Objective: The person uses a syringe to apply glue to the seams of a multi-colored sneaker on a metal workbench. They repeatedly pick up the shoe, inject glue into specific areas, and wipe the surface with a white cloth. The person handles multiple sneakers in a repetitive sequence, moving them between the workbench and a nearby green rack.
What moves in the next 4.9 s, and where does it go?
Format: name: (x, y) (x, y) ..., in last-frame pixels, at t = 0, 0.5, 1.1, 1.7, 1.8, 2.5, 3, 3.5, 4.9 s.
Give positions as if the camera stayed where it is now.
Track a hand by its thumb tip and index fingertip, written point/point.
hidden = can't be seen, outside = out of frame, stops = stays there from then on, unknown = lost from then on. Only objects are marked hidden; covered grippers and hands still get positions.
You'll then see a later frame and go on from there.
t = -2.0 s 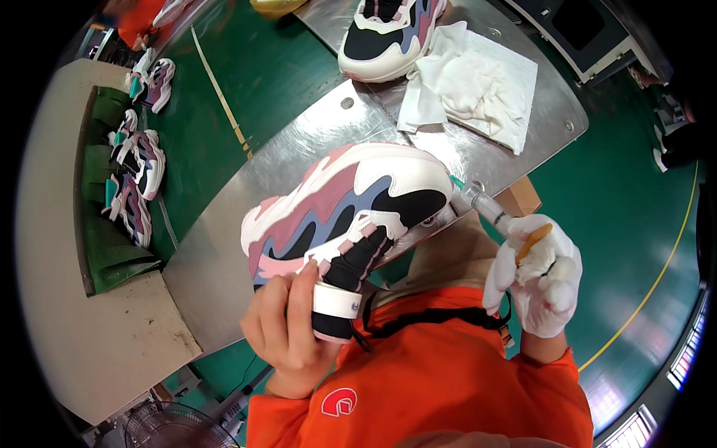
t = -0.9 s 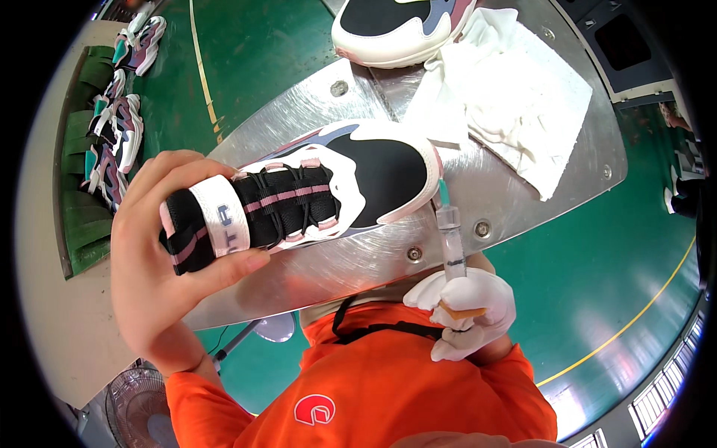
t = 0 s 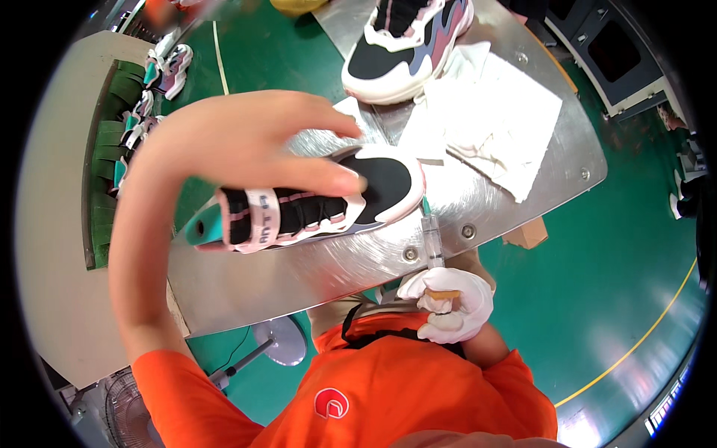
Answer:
multi-colored sneaker: (314, 204) (271, 220) (206, 345) (205, 349) (199, 347) (222, 277) (258, 251) (271, 254) (283, 251)
glue syringe with green tip: (431, 236) (482, 209) (322, 242) (170, 311) (163, 305) (207, 223) (258, 216) (284, 236) (387, 239)
small white wiping cloth: (437, 304) (487, 269) (478, 357) outside outside (261, 260) (314, 243) (344, 254) (458, 271)
small yellow-brown stick: (443, 295) (498, 253) (461, 325) (229, 426) (211, 413) (244, 232) (303, 226) (332, 237) (449, 254)
left hand: (340, 189)/(343, 129) (378, 204)/(387, 160) (171, 285)/(164, 213) (179, 280)/(170, 214) (172, 290)/(170, 215) (161, 237)/(178, 189) (178, 216)/(198, 184) (177, 213)/(196, 181) (183, 197)/(209, 203)
right hand: (415, 336)/(417, 292) (463, 292)/(485, 237) (465, 426)/(421, 248) outside/(233, 317) outside/(228, 310) (288, 312)/(234, 229) (328, 286)/(286, 228) (367, 285)/(315, 244) (468, 307)/(419, 252)

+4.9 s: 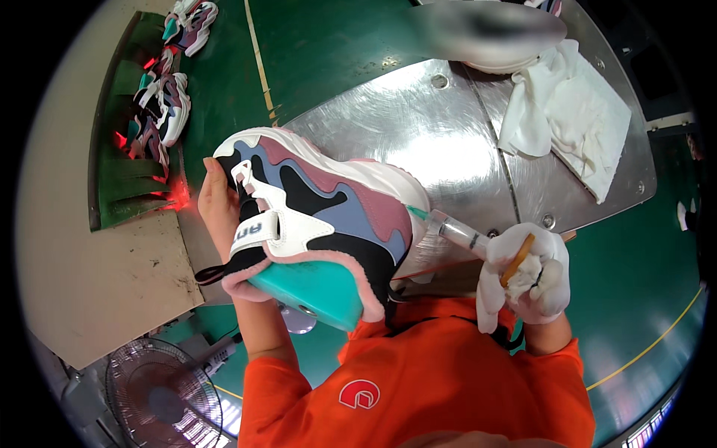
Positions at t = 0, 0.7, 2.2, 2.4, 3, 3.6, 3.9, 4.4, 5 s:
multi-colored sneaker: (319, 224) (299, 208) (337, 240) (338, 237) (370, 243) (371, 242) (336, 224) (319, 211) (316, 206)
glue syringe with green tip: (454, 231) (448, 220) (451, 228) (450, 230) (446, 238) (440, 246) (484, 240) (497, 156) (416, 132)
small white wiping cloth: (523, 277) (505, 274) (490, 289) (489, 290) (480, 291) (486, 308) (518, 310) (481, 219) (429, 177)
small yellow-brown stick: (518, 258) (500, 256) (490, 271) (488, 270) (482, 268) (486, 285) (522, 292) (500, 196) (434, 156)
left hand: (207, 156)/(239, 164) (243, 219)/(231, 201) (284, 307)/(305, 290) (293, 313)/(314, 297) (375, 344)/(380, 314) (375, 349)/(393, 323) (264, 287)/(272, 274) (302, 237)/(262, 155) (298, 221)/(282, 144)
right hand: (525, 314)/(489, 251) (493, 308)/(477, 245) (469, 330)/(463, 261) (466, 329)/(460, 259) (460, 326)/(453, 261) (473, 332)/(456, 268) (501, 339)/(500, 278) (448, 269)/(481, 184) (404, 215)/(414, 152)

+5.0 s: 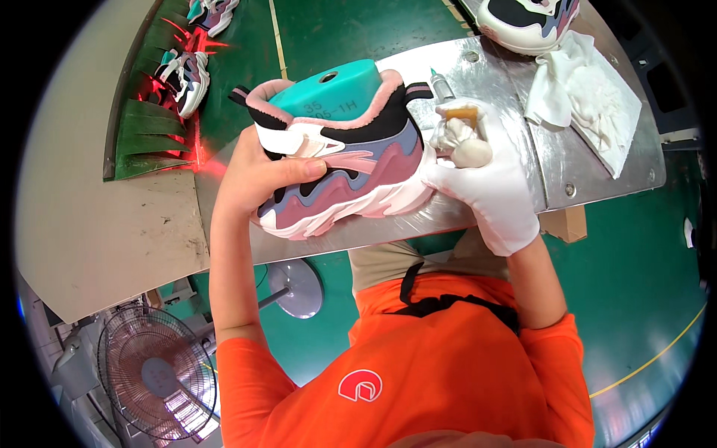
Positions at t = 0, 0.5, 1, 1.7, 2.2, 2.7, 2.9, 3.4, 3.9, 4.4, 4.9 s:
multi-colored sneaker: (339, 157) (347, 186) (360, 211) (365, 208) (367, 197) (399, 173) (401, 176) (402, 168) (404, 160) (405, 165) (420, 173)
glue syringe with green tip: (443, 90) (483, 110) (535, 147) (592, 137) (497, 99) (535, 173) (516, 160) (507, 157) (502, 162) (509, 167) (525, 179)
small white wiping cloth: (454, 133) (478, 176) (518, 215) (603, 194) (518, 164) (563, 239) (556, 223) (551, 216) (545, 227) (547, 232) (559, 244)
small yellow-brown stick: (459, 113) (492, 155) (534, 202) (608, 176) (523, 140) (565, 220) (552, 205) (547, 198) (542, 210) (545, 214) (560, 224)
left hand: (321, 165)/(310, 98) (351, 222)/(298, 157) (347, 244)/(309, 205) (354, 231)/(346, 210) (341, 215)/(336, 195) (406, 209)/(357, 175) (409, 214)/(349, 176) (394, 202)/(314, 151) (394, 196)/(322, 135) (401, 203)/(322, 151) (434, 211)/(358, 163)
right hand: (429, 167)/(440, 111) (444, 199)/(472, 147) (476, 239)/(521, 182) (591, 225)/(596, 154) (502, 200)/(506, 125) (548, 278)/(554, 202) (542, 279)/(529, 195) (548, 264)/(527, 196) (533, 277)/(536, 227) (532, 282)/(544, 254) (544, 285)/(550, 228)

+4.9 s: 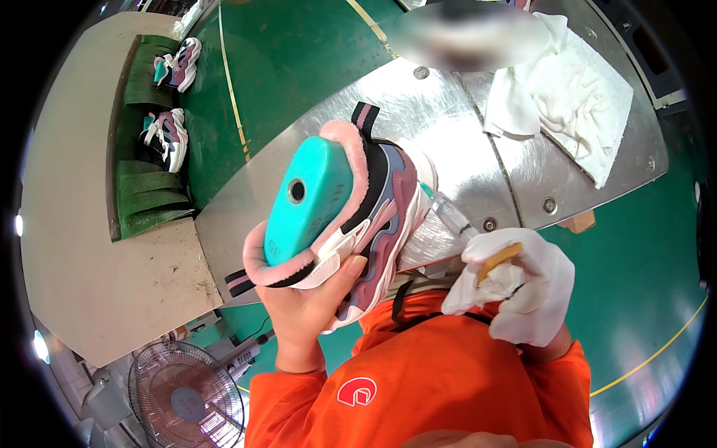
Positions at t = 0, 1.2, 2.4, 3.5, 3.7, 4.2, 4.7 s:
multi-colored sneaker: (345, 224) (327, 267) (321, 261) (278, 244) (279, 242) (303, 238) (264, 283)
glue syringe with green tip: (450, 215) (371, 133) (410, 105) (387, 118) (422, 125) (514, 79) (575, 93)
small white wiping cloth: (496, 283) (413, 203) (447, 169) (371, 254) (396, 261) (473, 274) (558, 160)
small yellow-brown stick: (499, 260) (418, 162) (452, 128) (366, 219) (400, 231) (507, 247) (578, 140)
left hand: (361, 259)/(288, 225) (305, 323)/(238, 260) (307, 300)/(264, 248) (272, 295)/(216, 253) (272, 287)/(221, 248) (324, 291)/(252, 272) (249, 318)/(231, 314)
right hand: (482, 327)/(480, 269) (400, 258)/(402, 144) (421, 217)/(427, 119) (318, 233)/(340, 189) (342, 249)/(377, 198) (408, 300)/(507, 191) (518, 177)/(559, 115)

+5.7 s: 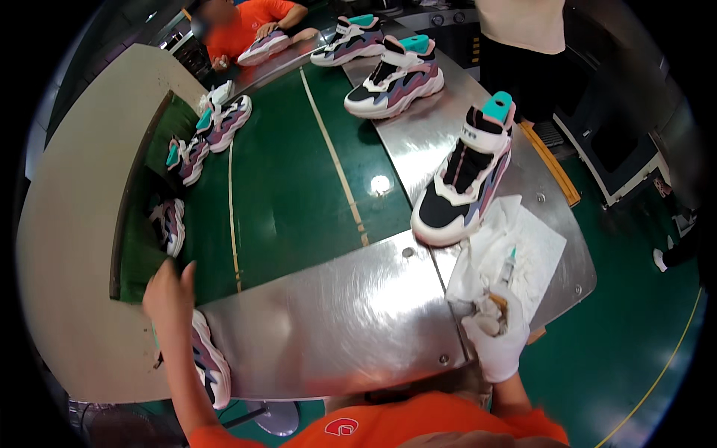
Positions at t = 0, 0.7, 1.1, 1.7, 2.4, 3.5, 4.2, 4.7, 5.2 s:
multi-colored sneaker: (394, 84) (350, 127) (266, 389) (261, 421) (335, 383) (350, 378) (341, 379) (334, 385) (328, 388)
glue syringe with green tip: (506, 270) (503, 265) (505, 266) (428, 318) (312, 373) (338, 375) (366, 369) (382, 371) (419, 368)
small white wiping cloth: (488, 309) (480, 301) (484, 294) (491, 313) (338, 387) (363, 398) (403, 389) (422, 389) (469, 379)
small yellow-brown stick: (497, 300) (486, 290) (492, 283) (490, 302) (332, 379) (358, 387) (396, 376) (415, 379) (461, 371)
left hand: (193, 271)/(175, 271) (314, 151)/(327, 152) (310, 366)/(333, 356) (287, 358)/(272, 317) outside/(331, 421) outside/(334, 424) (330, 445)/(329, 423) outside/(325, 418) (321, 422)/(319, 415)
right hand: (465, 322)/(492, 291) (461, 310)/(486, 283) (461, 304)/(487, 275) (474, 328)/(480, 306) (339, 413)/(339, 372) (352, 407)/(359, 376) (398, 396)/(387, 372) (397, 386)/(427, 368) (487, 397)/(458, 363)

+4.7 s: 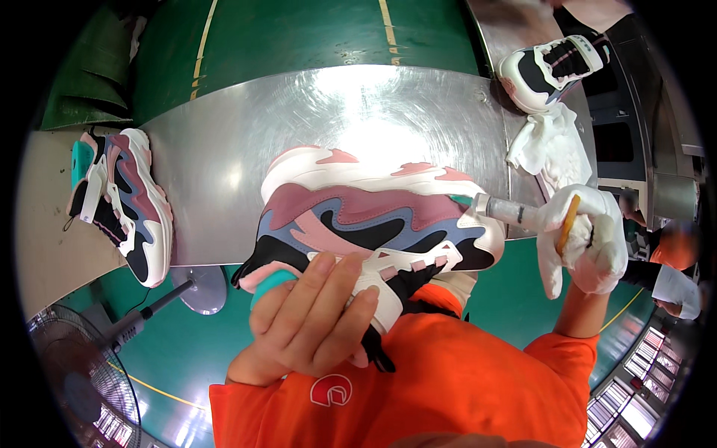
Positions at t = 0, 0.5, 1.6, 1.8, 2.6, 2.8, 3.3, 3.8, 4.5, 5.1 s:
multi-colored sneaker: (364, 233) (380, 231) (401, 225) (405, 224) (425, 178) (414, 174) (405, 219) (413, 200) (395, 178) (461, 235)
glue syringe with green tip: (503, 209) (525, 220) (544, 253) (536, 254) (479, 231) (468, 231) (541, 197) (530, 185) (554, 175) (605, 191)
small white wiping cloth: (577, 237) (582, 245) (563, 289) (552, 298) (475, 289) (464, 289) (516, 248) (501, 237) (535, 202) (646, 284)
small yellow-brown stick: (567, 224) (575, 234) (562, 277) (554, 285) (482, 284) (469, 286) (525, 243) (508, 235) (545, 195) (649, 263)
left hand: (370, 346)/(362, 288) (351, 295)/(351, 282) (376, 282)/(366, 278) (380, 282)/(371, 275) (385, 213)/(370, 142) (368, 201)/(359, 124) (374, 288)/(368, 266) (360, 270)/(376, 211) (488, 201)/(479, 170) (458, 153)/(454, 56)
right hand: (601, 219)/(543, 220) (624, 259)/(547, 229) (578, 314)/(541, 272) (560, 324)/(533, 273) (445, 321)/(473, 282) (436, 317)/(459, 275) (483, 269)/(522, 232) (468, 248)/(505, 213) (515, 208)/(540, 185) (653, 345)/(629, 225)

